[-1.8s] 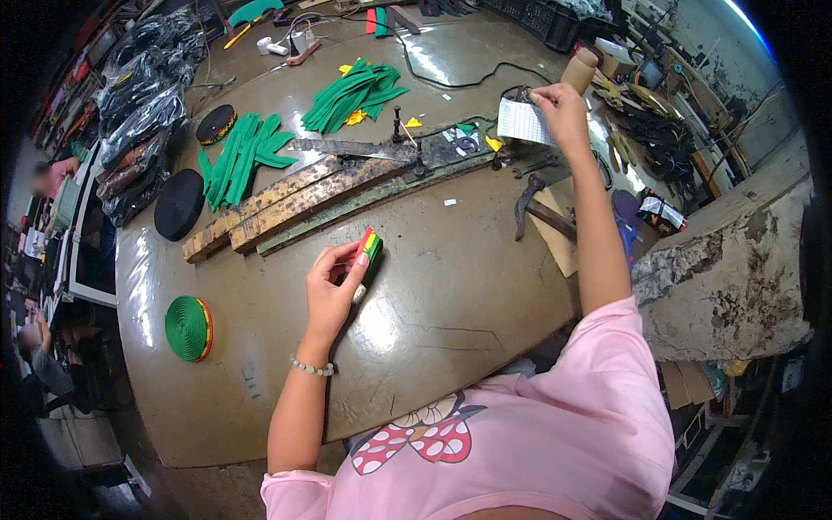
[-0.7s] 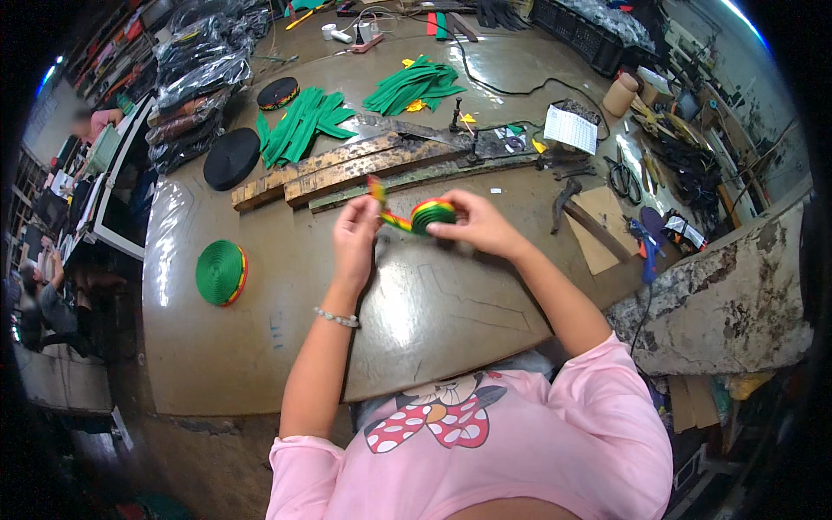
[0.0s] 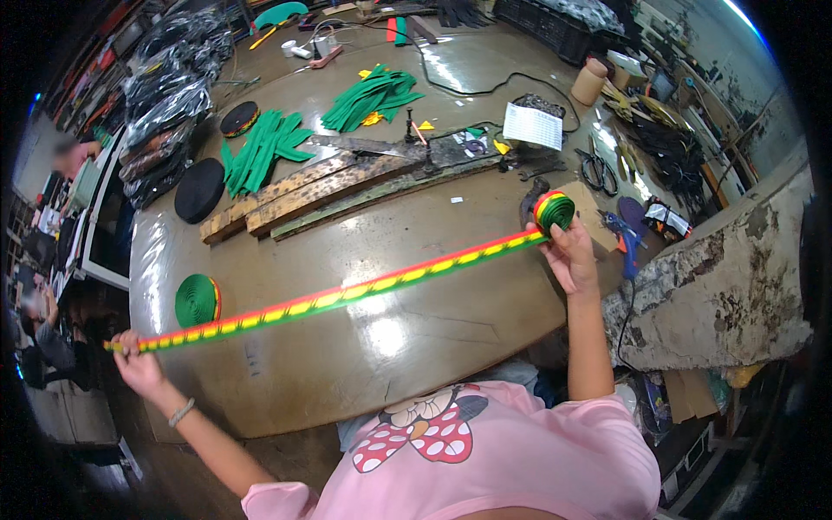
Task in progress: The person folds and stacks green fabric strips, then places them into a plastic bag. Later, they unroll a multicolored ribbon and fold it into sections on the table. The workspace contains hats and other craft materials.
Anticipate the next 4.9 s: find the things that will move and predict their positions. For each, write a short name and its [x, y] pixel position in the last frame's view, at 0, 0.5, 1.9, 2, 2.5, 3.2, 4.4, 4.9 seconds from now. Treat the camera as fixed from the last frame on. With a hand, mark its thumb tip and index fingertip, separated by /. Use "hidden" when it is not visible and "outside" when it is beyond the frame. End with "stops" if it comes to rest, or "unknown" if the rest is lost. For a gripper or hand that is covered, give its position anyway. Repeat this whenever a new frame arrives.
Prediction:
red, yellow and green ribbon roll: [554, 212] [482, 227] [545, 222] [545, 219] [430, 187] [408, 225] [415, 242] [381, 228]
left hand: [111, 345]/[115, 338] [446, 294]/[452, 285] [80, 318]/[79, 316] [76, 318]/[74, 315] [109, 362]/[115, 342] [288, 380]/[294, 376] [291, 396]/[302, 389] [300, 263]/[304, 253]
right hand: [552, 227]/[549, 203] [483, 252]/[475, 214] [550, 225]/[560, 195] [554, 222]/[563, 195] [552, 249]/[546, 239] [512, 298]/[512, 291] [359, 331]/[364, 326] [532, 397]/[532, 392]

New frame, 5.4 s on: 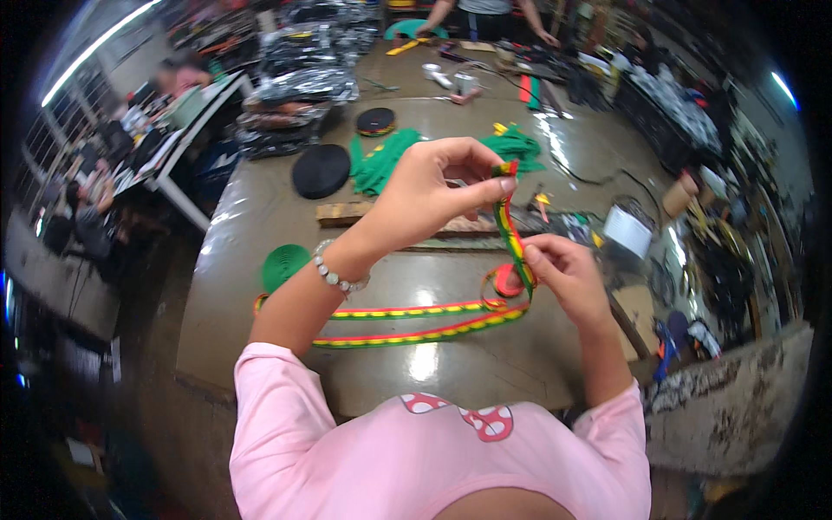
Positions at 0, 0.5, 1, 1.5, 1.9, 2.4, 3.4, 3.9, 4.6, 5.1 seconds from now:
red, yellow and green ribbon roll: [507, 281] [506, 286] [493, 291] [508, 299] [508, 283] [513, 278] [512, 277] [508, 280] stops
left hand: [505, 191]/[499, 176] [467, 251]/[465, 238] outside/[641, 518] [623, 425]/[642, 393] [519, 173]/[530, 175] [513, 256]/[521, 257] [469, 255]/[472, 247] [464, 189]/[463, 186] [473, 186]/[442, 164] [472, 187]/[442, 163]
right hand: [523, 251]/[510, 248] outside [516, 406]/[508, 402] [556, 274]/[521, 286] [520, 254]/[510, 253] [544, 246]/[535, 259] [559, 274]/[552, 268] [550, 270]/[541, 266] [565, 196]/[569, 208] [561, 237]/[565, 246]

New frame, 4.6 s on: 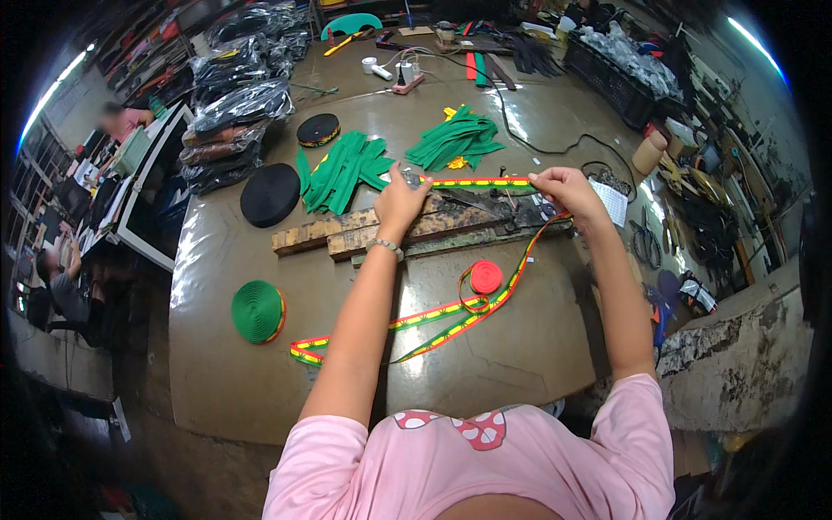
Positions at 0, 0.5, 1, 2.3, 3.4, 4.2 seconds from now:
bunch of cut striped ribbon strips: hidden hidden [430, 197] [442, 204] [462, 204] [462, 208]
right hand: [531, 177]/[537, 188] [532, 218]/[538, 226] [434, 181]/[439, 190] [437, 171]/[443, 182] [546, 209]/[553, 218] [490, 186]/[501, 191]

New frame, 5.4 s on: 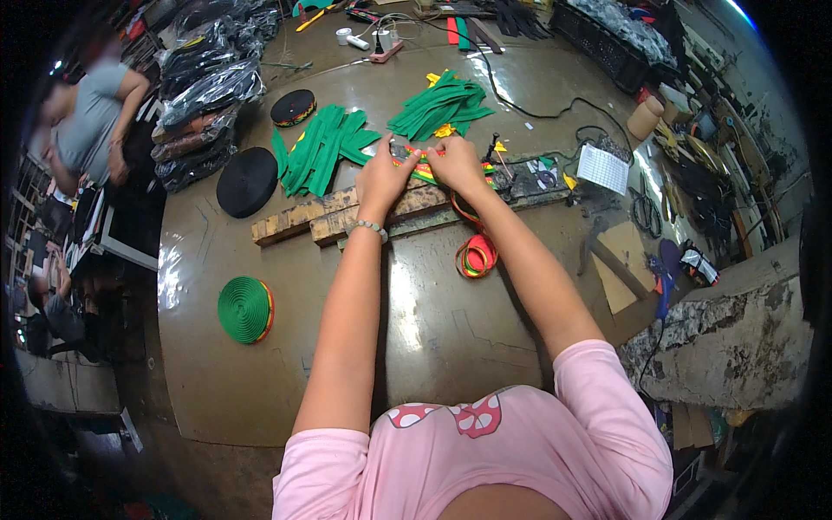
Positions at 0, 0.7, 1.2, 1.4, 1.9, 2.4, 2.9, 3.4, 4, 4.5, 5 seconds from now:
bunch of cut striped ribbon strips: [428, 174] [451, 175] [429, 178] [423, 178] [448, 182] [449, 179] [423, 179] [448, 183] [435, 184] [446, 186] [448, 188]
right hand: [425, 152]/[437, 156] [527, 184]/[534, 197] [423, 147]/[434, 155] [420, 152]/[432, 158] [532, 164]/[539, 178] [524, 149]/[521, 162] [425, 153]/[435, 155] [534, 167]/[539, 180] [434, 142]/[446, 150] [467, 156]/[478, 161] [531, 178]/[537, 193]

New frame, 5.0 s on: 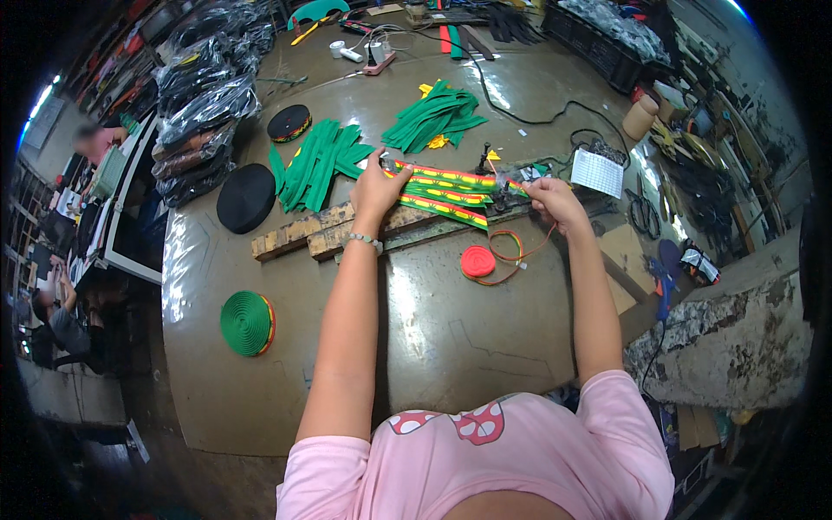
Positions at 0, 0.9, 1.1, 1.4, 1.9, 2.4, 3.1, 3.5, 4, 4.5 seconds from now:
bunch of cut striped ribbon strips: [443, 199] [434, 200] [428, 201] [435, 197] [442, 199] [426, 196] [443, 198] [442, 196] [416, 198] [439, 203]
right hand: [525, 186]/[532, 200] [419, 153]/[435, 164] [418, 165]/[433, 172] [446, 163]/[456, 166] [523, 187]/[531, 202] [437, 151]/[446, 156] [511, 159]/[514, 167] [519, 193]/[525, 206] [417, 159]/[426, 168] [481, 173]/[487, 176]

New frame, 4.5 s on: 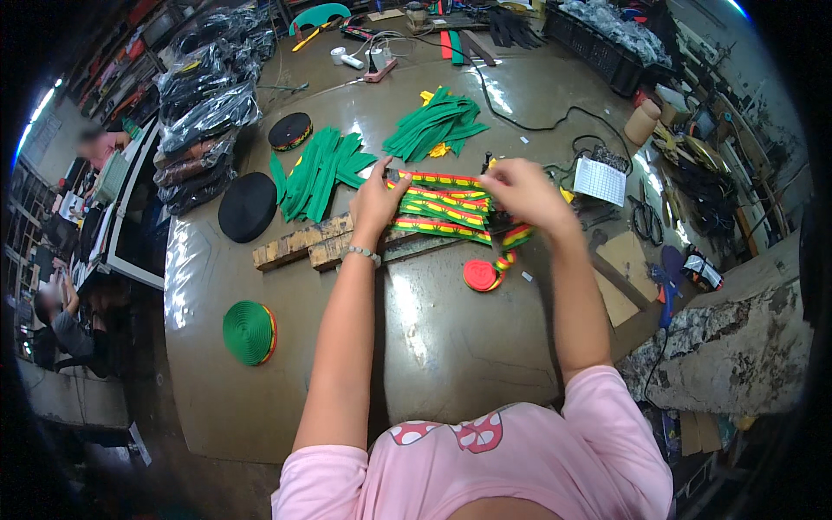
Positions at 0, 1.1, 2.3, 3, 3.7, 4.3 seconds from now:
bunch of cut striped ribbon strips: [441, 212] [425, 214] [442, 203] [449, 206] [438, 230] [450, 243]
left hand: [412, 180]/[386, 160] [409, 178]/[387, 155] [404, 179]/[384, 158] [446, 250]/[451, 189] [412, 233]/[423, 213] [434, 252]/[441, 233]
right hand: [482, 182]/[488, 185] [419, 172]/[433, 177] [543, 196]/[545, 207] [557, 208]/[555, 216] [562, 203]/[558, 212] [556, 203]/[550, 209]

